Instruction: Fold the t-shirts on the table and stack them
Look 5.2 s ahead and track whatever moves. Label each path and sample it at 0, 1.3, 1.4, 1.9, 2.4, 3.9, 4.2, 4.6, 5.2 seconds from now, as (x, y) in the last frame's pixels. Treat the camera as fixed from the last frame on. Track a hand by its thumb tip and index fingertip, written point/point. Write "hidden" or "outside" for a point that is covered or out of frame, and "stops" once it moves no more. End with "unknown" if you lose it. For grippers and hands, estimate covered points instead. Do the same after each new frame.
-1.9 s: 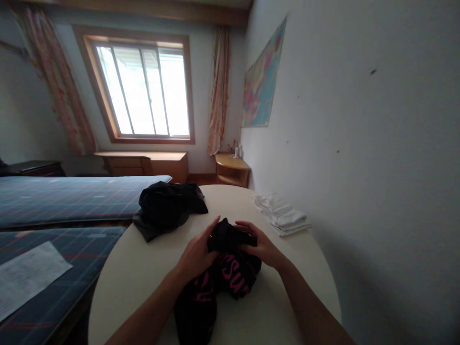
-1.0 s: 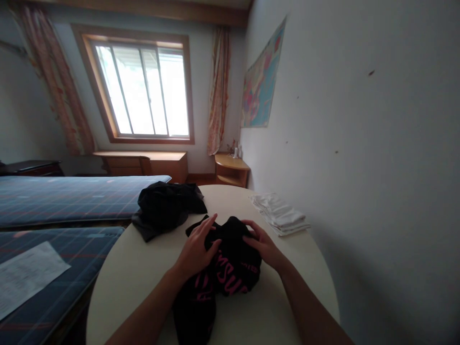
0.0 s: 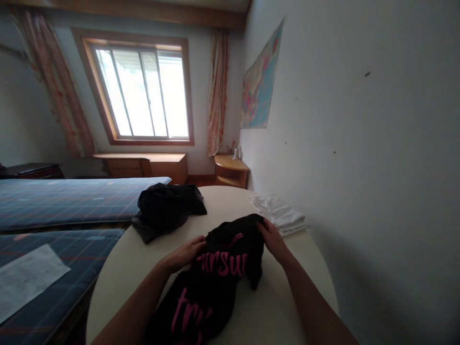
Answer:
black t-shirt with pink lettering: (212, 276) (217, 283) (220, 272) (212, 249) (213, 251) (217, 230) stops
left hand: (210, 242)/(210, 247) (206, 223)/(213, 208) (204, 210)/(209, 195) (206, 211)/(202, 197) (196, 247)/(202, 240) (217, 240)/(220, 241) (226, 258)/(230, 244) (223, 259)/(230, 252) (216, 237)/(219, 240)
right hand: (254, 222)/(251, 221) (279, 246)/(264, 240) (280, 232)/(267, 224) (247, 209)/(248, 198) (242, 253)/(240, 243) (225, 252)/(221, 246) (247, 229)/(246, 227) (255, 226)/(254, 220) (233, 255)/(223, 235)

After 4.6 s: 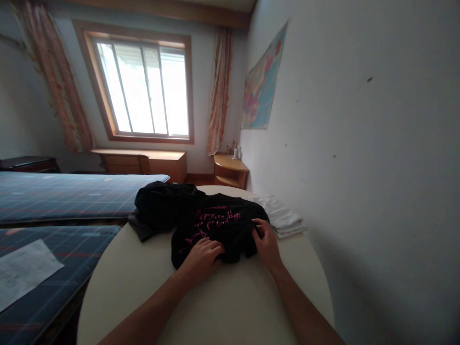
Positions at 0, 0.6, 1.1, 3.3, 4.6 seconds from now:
black t-shirt with pink lettering: (219, 229) (218, 232) (218, 234) (204, 233) (215, 266)
left hand: (220, 259)/(227, 253) (214, 237)/(216, 240) (210, 244)/(211, 243) unknown
right hand: (253, 227)/(252, 222) (230, 256)/(221, 236) (241, 250)/(224, 243) (268, 254)/(264, 252) (266, 246)/(270, 253)

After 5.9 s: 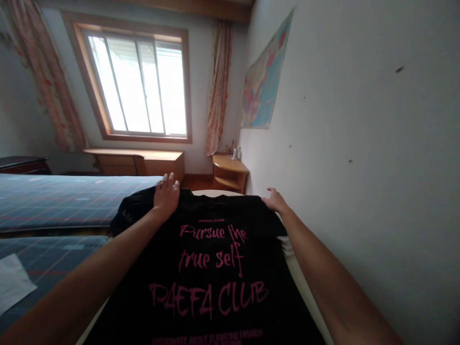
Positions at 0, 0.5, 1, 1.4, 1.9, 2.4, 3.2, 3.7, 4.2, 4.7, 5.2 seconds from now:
left hand: (177, 191)/(179, 183) (239, 267)/(234, 243) (244, 279)/(240, 251) (243, 280)/(240, 251) unknown
right hand: (262, 197)/(268, 189) (270, 213)/(272, 212) (280, 185)/(287, 179) (263, 170)/(266, 166) (288, 191)/(289, 188) (252, 194)/(254, 195) (251, 223)/(250, 224) (239, 212)/(243, 214) (263, 222)/(266, 220) (263, 221)/(264, 212) (247, 231)/(237, 217)

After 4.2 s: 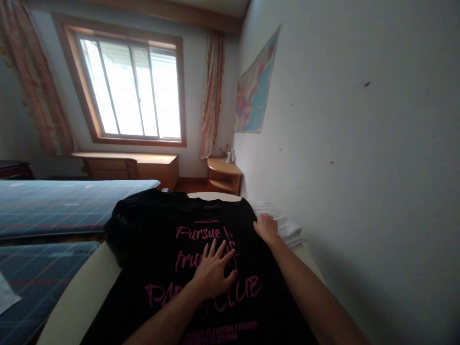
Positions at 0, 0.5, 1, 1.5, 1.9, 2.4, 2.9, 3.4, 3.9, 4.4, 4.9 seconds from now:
black t-shirt with pink lettering: (201, 274) (201, 274) (199, 275) (200, 279) (198, 282) (192, 285) (190, 280) (189, 281) (190, 282) (200, 274) (208, 276)
left hand: (236, 273)/(235, 250) (238, 277)/(236, 250) (223, 248)/(222, 234) (226, 247)/(226, 234) (236, 230)/(236, 226) (216, 235)/(219, 222) (216, 226)/(219, 212) (215, 228)/(215, 217) (230, 231)/(239, 227) (240, 221)/(242, 221) (243, 239)/(243, 227)
right hand: (256, 221)/(259, 220) (256, 221)/(257, 212) (241, 230)/(231, 217) (254, 257)/(254, 253) (269, 280)/(266, 271) outside/(223, 304) (212, 337)/(203, 310) (222, 343)/outside (243, 265)/(248, 267) (253, 256)/(256, 258) (249, 268)/(253, 271)

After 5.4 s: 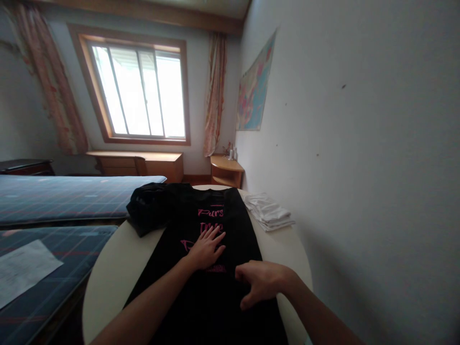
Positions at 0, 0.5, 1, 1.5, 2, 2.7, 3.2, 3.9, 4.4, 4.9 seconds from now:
black t-shirt with pink lettering: (205, 255) (205, 257) (210, 257) (209, 256) (206, 251) (208, 245) stops
left hand: (224, 247)/(225, 233) (222, 258)/(224, 241) (218, 311)/(234, 269) (222, 272)/(226, 249) (171, 195)/(171, 187) (169, 174)/(165, 184) (190, 204)/(190, 201) (179, 217)/(184, 210) (176, 217)/(180, 206) (174, 215)/(179, 208)
right hand: (243, 311)/(238, 287) (228, 260)/(226, 246) (232, 278)/(229, 252) (234, 268)/(233, 254) (209, 235)/(209, 227) (176, 208)/(176, 206) (202, 190)/(200, 193) (187, 188)/(194, 188) (195, 184)/(196, 184) (202, 199)/(204, 202)

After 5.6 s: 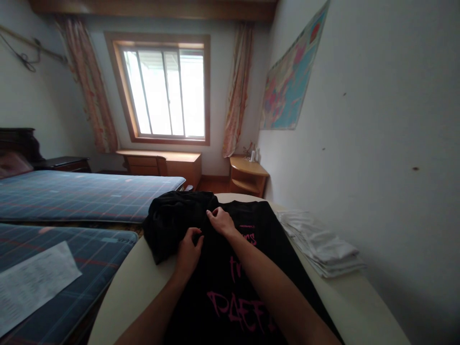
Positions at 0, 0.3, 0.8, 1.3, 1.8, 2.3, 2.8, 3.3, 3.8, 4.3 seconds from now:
black t-shirt with pink lettering: (239, 283) (239, 282) (252, 287) (255, 285) (256, 280) (258, 285) (254, 282) (248, 267) (252, 288) (266, 323)
left hand: (201, 236)/(201, 232) (208, 242)/(208, 239) (247, 245)/(249, 237) (252, 281)/(255, 257) (247, 277)/(252, 255) (254, 288)/(256, 262) (253, 279)/(256, 255) (248, 254)/(249, 237) (223, 283)/(218, 265) (238, 319)/(245, 286)
right hand: (207, 212)/(213, 214) (205, 226)/(210, 214) (240, 221)/(236, 206) (240, 223)/(237, 211) (242, 218)/(239, 208) (246, 228)/(246, 219) (244, 237)/(243, 227) (241, 223)/(242, 216) (245, 279)/(243, 257) (266, 296)/(256, 279)

